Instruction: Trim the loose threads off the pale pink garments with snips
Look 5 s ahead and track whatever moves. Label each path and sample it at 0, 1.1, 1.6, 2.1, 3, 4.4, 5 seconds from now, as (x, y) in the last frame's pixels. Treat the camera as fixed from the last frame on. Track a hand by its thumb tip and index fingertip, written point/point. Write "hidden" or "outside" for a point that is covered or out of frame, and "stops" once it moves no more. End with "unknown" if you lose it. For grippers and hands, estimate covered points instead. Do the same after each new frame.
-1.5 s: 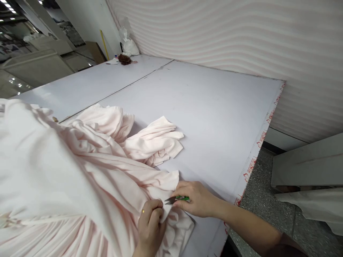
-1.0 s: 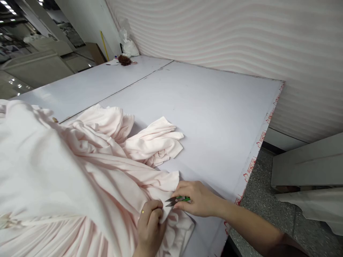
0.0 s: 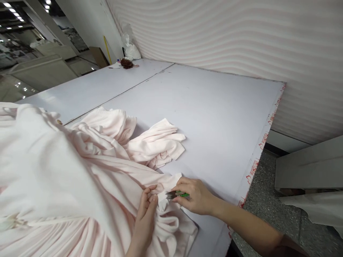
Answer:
green thread snips: (177, 195) (179, 177) (182, 190) (184, 191) (179, 192) (187, 188) (190, 193)
pale pink garments: (89, 185) (89, 181) (92, 181) (95, 181) (90, 183) (97, 179) (102, 175)
left hand: (156, 194)/(154, 187) (173, 193)/(174, 196) (168, 204)/(170, 216) (169, 203)/(170, 213) (164, 190)/(162, 186) (169, 203)/(174, 207) (172, 201)/(174, 209)
right hand: (173, 200)/(169, 193) (181, 180)/(176, 177) (188, 192)/(179, 189) (183, 200)/(178, 190) (178, 197)/(173, 189) (187, 193)/(182, 190) (186, 196)/(181, 191)

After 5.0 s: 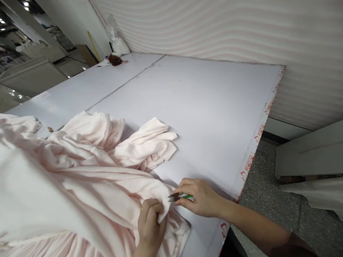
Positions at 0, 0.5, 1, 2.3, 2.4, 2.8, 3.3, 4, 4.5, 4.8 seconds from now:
green thread snips: (180, 196) (180, 187) (147, 143) (188, 168) (186, 189) (162, 203) (183, 187) (189, 205) (194, 208) (194, 210)
pale pink garments: (79, 189) (74, 191) (60, 192) (66, 209) (63, 212) (59, 217) (54, 223) (59, 224) (71, 213) (74, 210)
left hand: (161, 207)/(163, 215) (162, 219)/(165, 223) (161, 177)/(160, 183) (196, 249)/(195, 245) (191, 246)/(189, 251) unknown
right hand: (176, 200)/(172, 194) (176, 190)/(174, 188) (142, 147)/(145, 141) (178, 171)/(175, 172) (173, 193)/(168, 189) (157, 205)/(145, 203) (178, 188)/(178, 192) (185, 221)/(184, 211) (195, 212)/(185, 208) (189, 217)/(183, 206)

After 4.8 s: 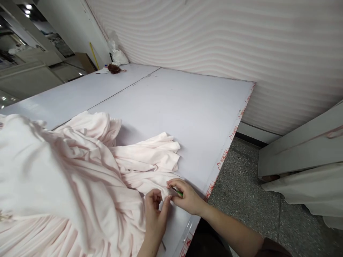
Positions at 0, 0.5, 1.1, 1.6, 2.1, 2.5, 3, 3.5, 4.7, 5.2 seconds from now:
green thread snips: (176, 191) (176, 196) (176, 197) (176, 198) (171, 196) (178, 186) (181, 178) (177, 181) (174, 189) (174, 190)
pale pink garments: (77, 184) (78, 184) (79, 184) (80, 183) (76, 185) (80, 183) (79, 182) (77, 183) (81, 180) (83, 178)
left hand: (167, 196)/(160, 193) (156, 206)/(160, 207) (157, 205)/(160, 210) (157, 205)/(159, 207) (156, 194)/(154, 191) (154, 199)/(150, 204) (162, 196)/(164, 194) (164, 197)/(163, 200) (155, 201)/(159, 201) (157, 201)/(161, 203)
right hand: (172, 197)/(167, 188) (173, 203)/(169, 195) (171, 200)/(166, 197) (169, 205)/(166, 197) (168, 201)/(167, 198) (178, 192)/(175, 184) (174, 182)/(176, 185) (171, 181)/(169, 182) (171, 196)/(168, 188) (171, 194)/(168, 191)

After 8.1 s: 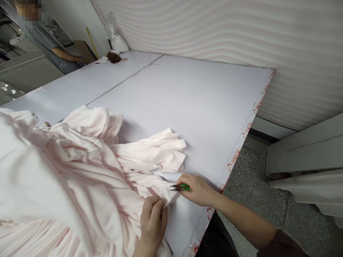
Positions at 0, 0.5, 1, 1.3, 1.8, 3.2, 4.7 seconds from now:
green thread snips: (180, 187) (178, 193) (179, 157) (182, 167) (171, 185) (167, 188) (168, 184)
pale pink garments: (79, 181) (83, 178) (79, 180) (76, 182) (74, 185) (71, 187) (70, 187)
left hand: (160, 202)/(166, 204) (161, 200)/(164, 207) (173, 186)/(167, 180) (161, 183)/(161, 182) (155, 198)/(157, 205) (149, 188)/(147, 180) (151, 186)/(153, 181)
right hand: (180, 191)/(177, 190) (175, 198)/(171, 191) (174, 160)/(173, 163) (177, 170)/(174, 169) (175, 186)/(167, 185) (165, 192)/(163, 187) (165, 188)/(162, 186)

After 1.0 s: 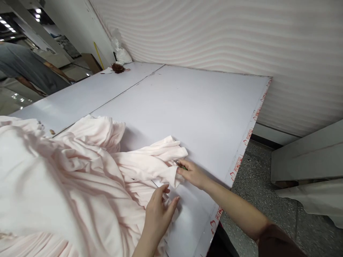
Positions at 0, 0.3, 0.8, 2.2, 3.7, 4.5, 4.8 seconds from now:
green thread snips: (181, 166) (184, 176) (173, 195) (169, 198) (170, 194) (177, 186) (177, 195)
pale pink garments: (83, 191) (80, 193) (77, 196) (74, 198) (73, 198) (80, 191) (81, 192)
left hand: (175, 196)/(169, 189) (163, 193)/(163, 192) (157, 209)/(159, 217) (151, 199)/(149, 190) (153, 196)/(155, 190) (157, 207)/(156, 214) (159, 210)/(161, 219)
right hand: (175, 169)/(175, 172) (179, 179)/(176, 178) (177, 196)/(169, 195) (167, 203)/(165, 197) (167, 199)/(164, 196) (180, 189)/(171, 186) (175, 201)/(170, 194)

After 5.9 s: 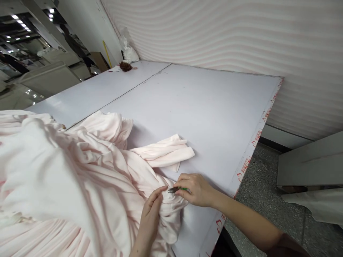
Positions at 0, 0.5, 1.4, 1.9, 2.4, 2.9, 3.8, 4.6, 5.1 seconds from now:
green thread snips: (178, 189) (177, 190) (192, 151) (195, 162) (192, 171) (188, 180) (182, 183) (177, 164) (180, 163)
pale pink garments: (89, 186) (88, 188) (93, 180) (98, 175) (100, 173) (101, 174) (101, 173) (100, 171) (100, 169)
right hand: (176, 193)/(172, 189) (175, 193)/(171, 189) (190, 156)/(190, 155) (187, 167)/(188, 168) (186, 178)/(188, 172) (194, 181)/(188, 179) (181, 188)/(179, 184) (182, 166)/(176, 163) (180, 165)/(176, 165)

